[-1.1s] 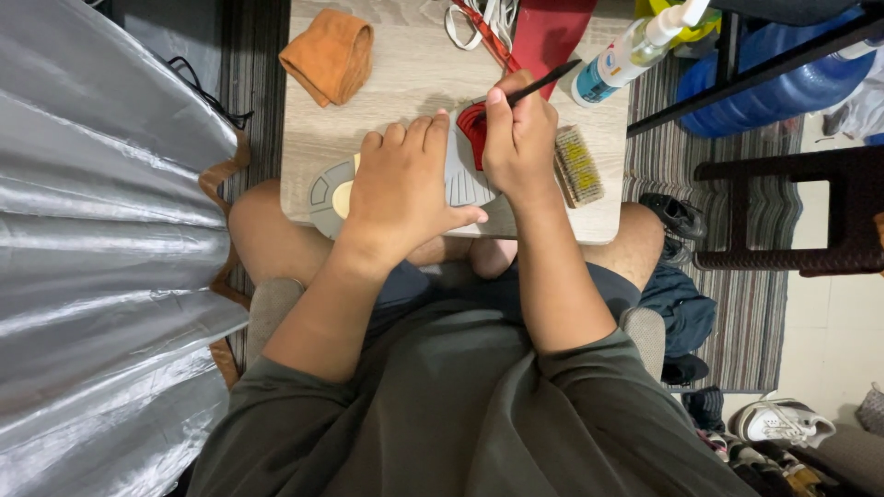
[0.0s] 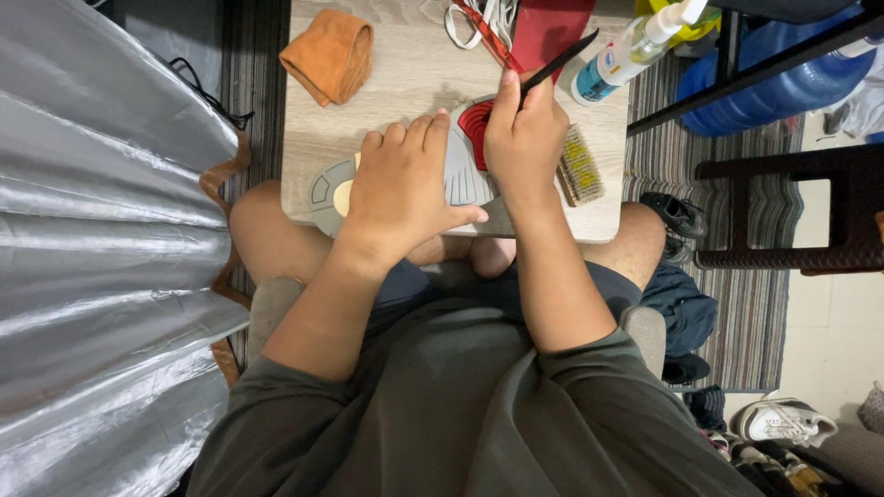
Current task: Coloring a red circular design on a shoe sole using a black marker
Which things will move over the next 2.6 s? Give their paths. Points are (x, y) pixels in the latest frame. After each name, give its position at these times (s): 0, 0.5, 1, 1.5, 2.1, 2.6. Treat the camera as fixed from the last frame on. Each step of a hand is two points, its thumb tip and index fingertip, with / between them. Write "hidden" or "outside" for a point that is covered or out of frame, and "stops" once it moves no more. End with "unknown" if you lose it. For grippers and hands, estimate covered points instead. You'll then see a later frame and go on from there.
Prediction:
black marker-like tool: (547, 72) (529, 80) (503, 104) (532, 69) (520, 82) (499, 93)
right hand: (514, 79)/(514, 91) (501, 84)/(502, 93) (479, 105)/(478, 119) (499, 81)/(503, 92) (490, 89)/(493, 104) (474, 101)/(476, 113)

